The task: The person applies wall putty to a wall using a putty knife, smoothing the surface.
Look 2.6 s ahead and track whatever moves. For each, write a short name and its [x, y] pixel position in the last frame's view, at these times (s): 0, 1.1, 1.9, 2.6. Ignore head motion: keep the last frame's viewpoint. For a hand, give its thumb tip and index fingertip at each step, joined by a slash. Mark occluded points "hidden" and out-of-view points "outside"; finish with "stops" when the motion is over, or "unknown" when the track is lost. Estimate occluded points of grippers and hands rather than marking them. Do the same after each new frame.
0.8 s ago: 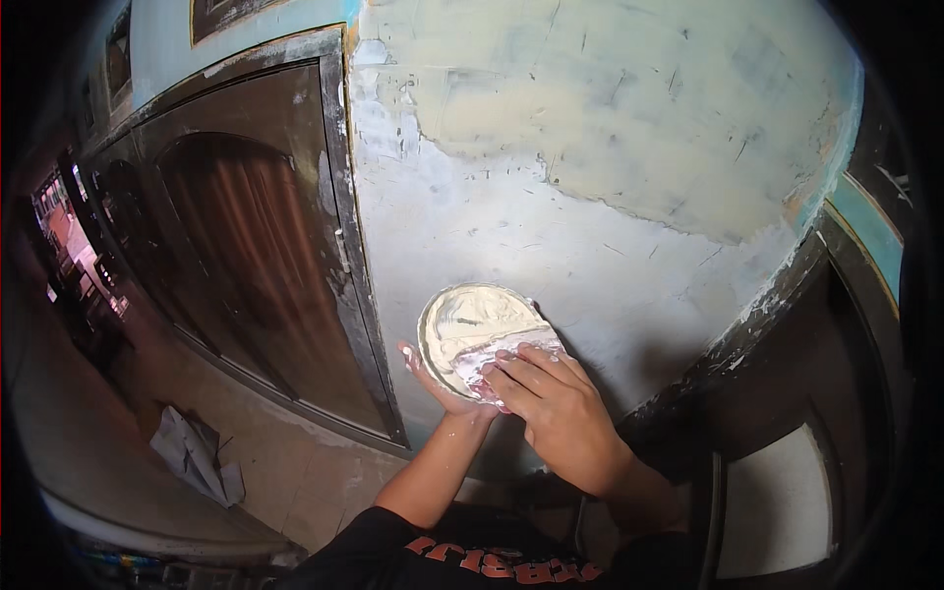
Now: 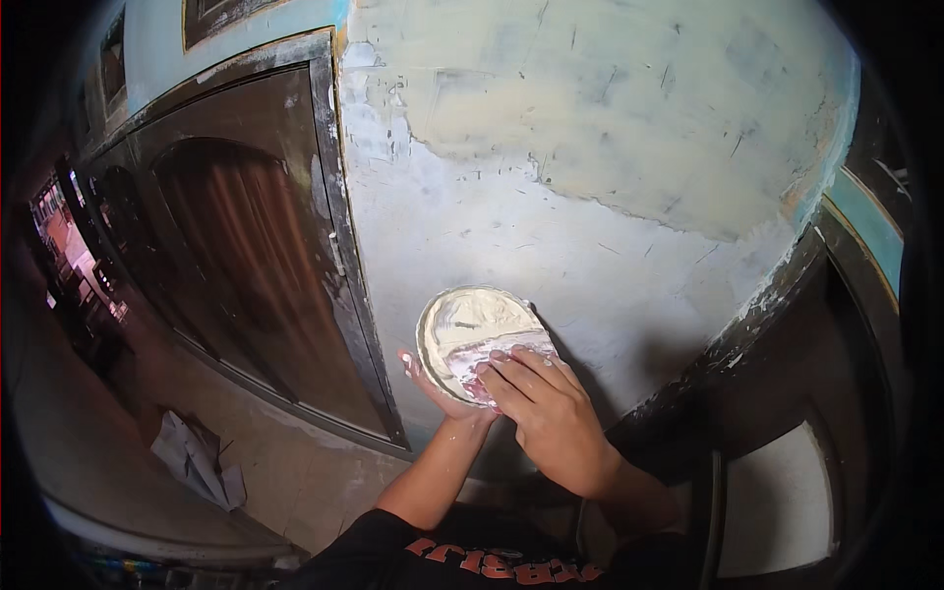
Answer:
round container of cream putty: [476, 344] [465, 345] [435, 346] [433, 326]
red putty scraper: [494, 355] [487, 346] [458, 369] [513, 298]
left hand: [394, 354]/[453, 302] [385, 361]/[433, 310] [347, 366]/[412, 298] [342, 330]/[402, 273]
right hand: [508, 408]/[487, 372] [488, 394]/[472, 354] [477, 424]/[454, 389] [533, 311]/[517, 271]

